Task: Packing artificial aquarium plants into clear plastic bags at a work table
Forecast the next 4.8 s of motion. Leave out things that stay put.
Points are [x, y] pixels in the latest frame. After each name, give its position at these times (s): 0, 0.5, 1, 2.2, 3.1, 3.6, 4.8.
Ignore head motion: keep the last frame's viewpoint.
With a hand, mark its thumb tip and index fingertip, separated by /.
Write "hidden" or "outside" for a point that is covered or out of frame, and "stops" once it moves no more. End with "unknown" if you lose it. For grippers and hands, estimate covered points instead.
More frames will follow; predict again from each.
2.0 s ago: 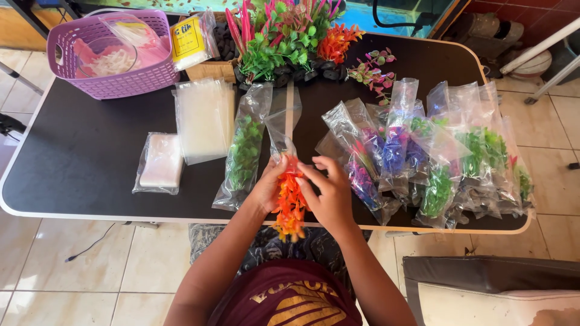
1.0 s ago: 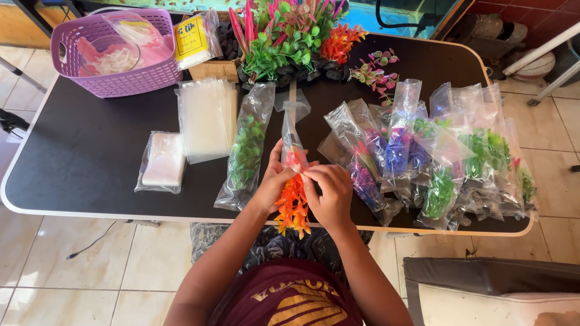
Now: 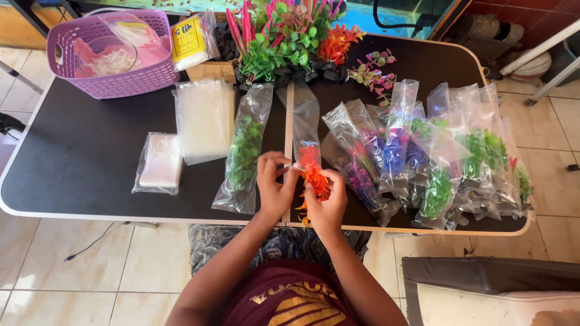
orange artificial plant: [314, 181] [317, 173] [298, 178] [292, 176] [291, 177] [297, 173] [289, 178]
long clear plastic bag: [306, 131] [306, 129] [289, 135] [273, 141] [281, 153] [290, 150] [283, 154]
left hand: [296, 167]/[288, 162] [307, 175]/[306, 173] [288, 158]/[302, 160] [296, 168]/[282, 148] [278, 152]/[287, 145] [294, 163]/[298, 150] [281, 153]/[289, 146]
right hand: [310, 185]/[322, 171] [313, 179]/[327, 172] [294, 186]/[303, 176] [292, 195]/[307, 176] [297, 198]/[306, 190] [303, 195]/[313, 192] [309, 198]/[309, 197]

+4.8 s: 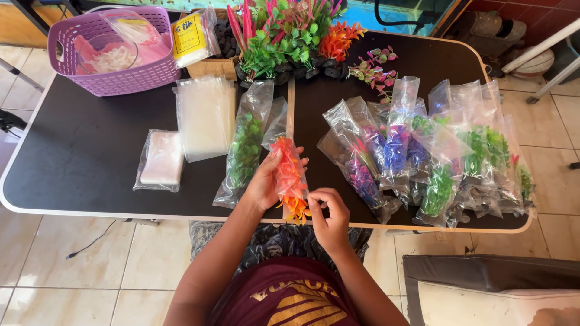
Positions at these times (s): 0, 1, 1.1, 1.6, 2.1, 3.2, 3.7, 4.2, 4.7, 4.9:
orange artificial plant: [290, 177] [289, 172] [290, 171] [290, 172] [289, 169] [288, 169] [288, 169] [305, 177] stops
long clear plastic bag: [284, 152] [278, 154] [280, 154] [280, 154] [278, 154] [277, 155] [281, 156] [299, 163] stops
left hand: [282, 151]/[289, 144] [285, 154]/[281, 146] [285, 153]/[281, 147] [286, 154]/[280, 149] [276, 152]/[276, 148] [273, 149]/[271, 141] [290, 160]/[281, 144] [313, 180]/[300, 161] [294, 146]/[292, 140] [301, 152]/[297, 143]
right hand: [310, 197]/[310, 196] [305, 189]/[303, 187] [306, 189]/[302, 188] [301, 191]/[299, 193] [299, 196]/[307, 198] [291, 206]/[299, 208] [297, 203]/[303, 202] [312, 201]/[329, 186] [305, 205]/[314, 205] [309, 205]/[317, 205]

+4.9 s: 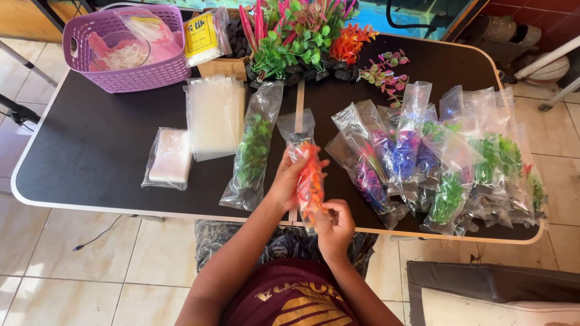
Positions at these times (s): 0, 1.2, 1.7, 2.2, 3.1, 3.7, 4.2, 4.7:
orange artificial plant: [309, 181] [301, 177] [309, 174] [308, 174] [306, 171] stops
left hand: [309, 154]/[306, 144] [293, 142]/[278, 130] [309, 152]/[277, 134] [294, 142]/[292, 137] [293, 135]/[300, 138] [305, 143]/[307, 138] [287, 130]/[309, 133] [304, 140]/[311, 138]
right hand: [315, 207]/[323, 208] [300, 212]/[307, 198] [313, 205]/[316, 196] [312, 214]/[326, 199] [306, 205]/[318, 181] [306, 195]/[312, 180] [302, 201]/[320, 184] [301, 201]/[316, 180]

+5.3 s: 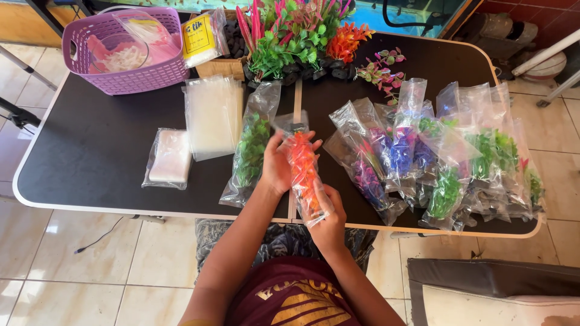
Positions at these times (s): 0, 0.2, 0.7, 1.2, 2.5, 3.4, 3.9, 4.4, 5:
orange artificial plant: [303, 169] [302, 169] [309, 173] [302, 171] [306, 169] [288, 165] [250, 168] [238, 166] [237, 139]
long clear plastic bag: [302, 168] [302, 169] [308, 171] [302, 173] [312, 180] [297, 170] [255, 169] [247, 163] [242, 134]
left hand: [284, 133]/[308, 133] [290, 131]/[311, 133] [309, 147]/[316, 135] [292, 130]/[313, 134] [287, 125]/[308, 126] [252, 143]/[240, 129] [201, 168]/[185, 152] [196, 179]/[178, 156] [210, 182]/[198, 161]
right hand: [303, 201]/[315, 180] [305, 205]/[314, 183] [307, 204]/[318, 182] [307, 211]/[313, 190] [322, 234]/[345, 211] [383, 197]/[363, 184] [330, 171]/[330, 169] [322, 149]/[323, 138] [314, 109]/[329, 83]

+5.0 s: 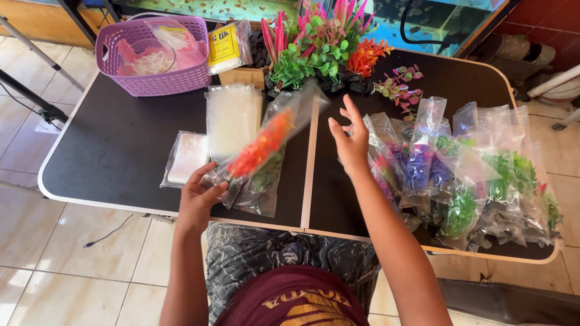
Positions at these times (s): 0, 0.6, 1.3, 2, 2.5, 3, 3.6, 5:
long clear plastic bag: hidden hidden hidden [215, 122] [233, 126] [228, 129] [268, 160] [327, 162]
left hand: [225, 186]/[214, 164] [251, 173]/[221, 159] [268, 160]/[250, 134] [216, 141]/[207, 128] [220, 138]/[198, 119] [213, 139]/[209, 142] [238, 126]/[237, 131] [325, 179]/[297, 132]
right hand: [331, 121]/[347, 97] [314, 156]/[318, 142] [315, 158]/[317, 145] [316, 157]/[317, 145] [317, 157]/[317, 144] [316, 157]/[316, 145] [306, 196]/[299, 158] [337, 191]/[344, 182]

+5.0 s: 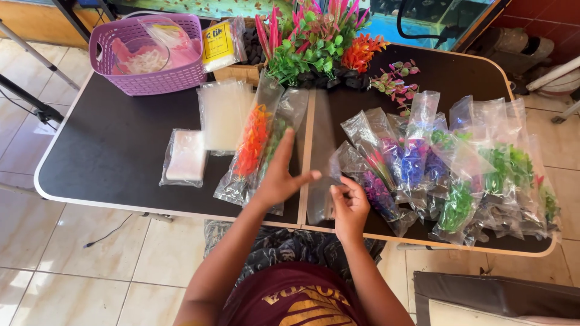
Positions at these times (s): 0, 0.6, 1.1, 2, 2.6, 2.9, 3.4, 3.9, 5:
long clear plastic bag: [324, 158] [325, 148] [320, 145] [319, 147] [317, 147] [319, 147] [320, 149] [318, 150] [293, 174]
left hand: [321, 175]/[292, 129] [312, 198]/[314, 196] [309, 188]/[312, 187] [309, 187]/[309, 186] [314, 195]/[313, 198] [315, 196]/[313, 199] [315, 201]/[313, 204] [319, 209]/[316, 210] [266, 136]/[268, 128]
right hand: [333, 188]/[341, 178] [327, 190]/[340, 170] [326, 188]/[325, 182] [315, 193]/[316, 190] [317, 193]/[328, 174] [315, 194]/[325, 173] [321, 196]/[328, 170] [314, 195]/[330, 171] [303, 206]/[315, 181]

